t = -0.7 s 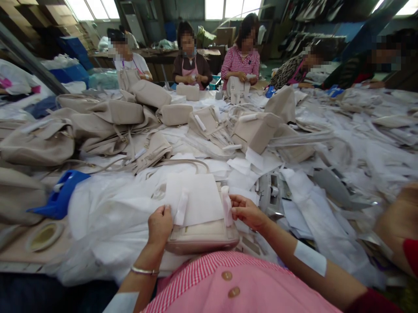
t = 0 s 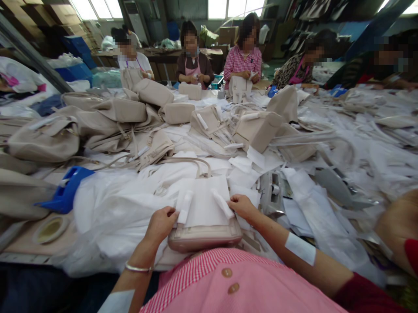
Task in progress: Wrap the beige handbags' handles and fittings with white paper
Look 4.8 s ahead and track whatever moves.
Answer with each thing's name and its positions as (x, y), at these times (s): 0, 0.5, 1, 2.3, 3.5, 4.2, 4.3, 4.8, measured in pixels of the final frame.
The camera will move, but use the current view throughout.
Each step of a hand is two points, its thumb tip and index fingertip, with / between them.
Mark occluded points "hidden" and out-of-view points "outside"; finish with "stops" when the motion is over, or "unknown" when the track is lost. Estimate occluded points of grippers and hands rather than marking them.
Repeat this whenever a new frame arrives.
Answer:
beige handbag with long straps: (204, 217) (205, 220) (205, 219) (201, 203) (205, 224) (211, 222) (213, 223) (207, 223)
left hand: (177, 212)/(176, 214) (175, 220)/(173, 229) (174, 220)/(172, 230) (181, 152)/(178, 150) (204, 204)/(201, 208) (200, 232)/(198, 233) (195, 238)/(194, 243) (194, 223)/(196, 231)
right hand: (228, 202)/(230, 206) (232, 211)/(235, 215) (233, 217)/(236, 222) (224, 192)/(224, 198) (204, 193)/(201, 196) (202, 182)/(195, 189) (206, 176)/(199, 181) (191, 193)/(187, 190)

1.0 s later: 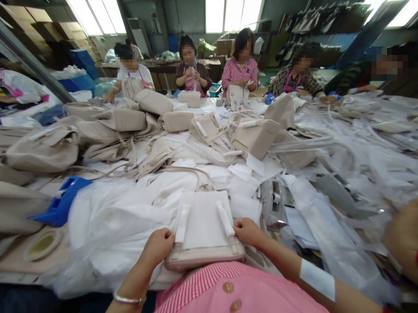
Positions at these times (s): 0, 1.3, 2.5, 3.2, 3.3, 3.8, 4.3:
beige handbag with long straps: (205, 231) (201, 214) (205, 237) (211, 237) (213, 238) (206, 238) (204, 241)
left hand: (173, 232)/(171, 243) (180, 161)/(178, 158) (204, 216)/(201, 221) (200, 249)/(198, 249) (194, 256)/(193, 261) (193, 238)/(196, 247) (191, 236)/(194, 242)
right hand: (234, 229)/(237, 234) (224, 203)/(224, 208) (203, 204)/(201, 207) (201, 194)/(194, 201) (205, 186)/(199, 192) (190, 206)/(186, 203) (188, 204)/(185, 201)

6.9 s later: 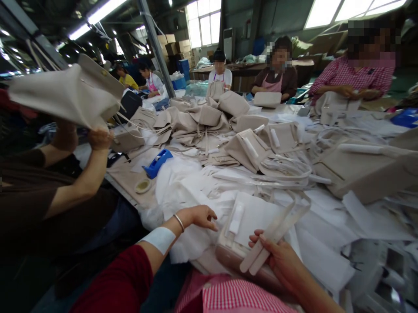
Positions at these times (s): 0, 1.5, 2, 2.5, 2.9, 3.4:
beige handbag with long straps: (255, 239) (258, 239) (256, 242) (276, 263) (283, 269) (275, 260)
long white wrapping sleeve: hidden (194, 184) (208, 196) (230, 216) (258, 247) (230, 268)
left hand: (214, 226)/(215, 215) (195, 169)/(196, 161) unknown
right hand: (261, 234)/(257, 233) (262, 234)/(257, 232) (262, 236)/(258, 235) (285, 242)/(271, 237) (291, 232)/(278, 229) (279, 232)/(268, 231)

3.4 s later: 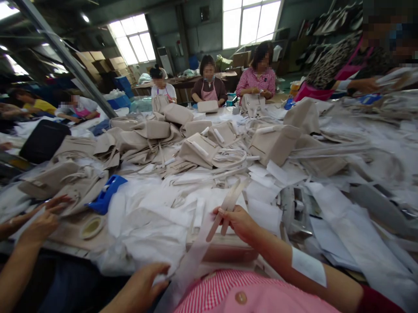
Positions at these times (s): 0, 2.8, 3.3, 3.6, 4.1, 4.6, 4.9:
beige handbag with long straps: (222, 233) (221, 230) (231, 224) (227, 232) (231, 227) stops
long white wrapping sleeve: (191, 261) (206, 233) (208, 216) (199, 241) (204, 233) (207, 241) (206, 241)
left hand: (176, 257)/(177, 251) (209, 208)/(212, 218) unknown
right hand: (220, 210)/(216, 213) (213, 220)/(211, 222) (223, 214)/(220, 217) (235, 200)/(230, 203) (241, 186)/(239, 192) stops

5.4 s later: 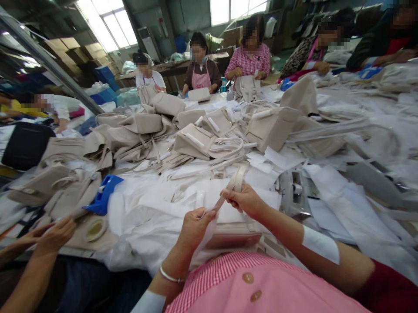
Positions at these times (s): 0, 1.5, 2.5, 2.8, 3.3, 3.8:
right hand: (222, 193)/(225, 201) (218, 211)/(217, 211) (228, 179)/(225, 191) (226, 180)/(223, 193) (219, 197)/(212, 200) (219, 190)/(218, 198)

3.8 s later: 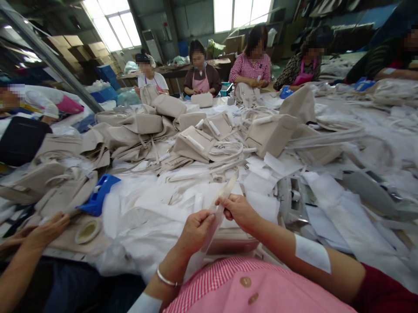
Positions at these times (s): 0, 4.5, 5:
beige handbag with long straps: (229, 223) hidden (216, 194)
long white wrapping sleeve: (206, 237) hidden (214, 191)

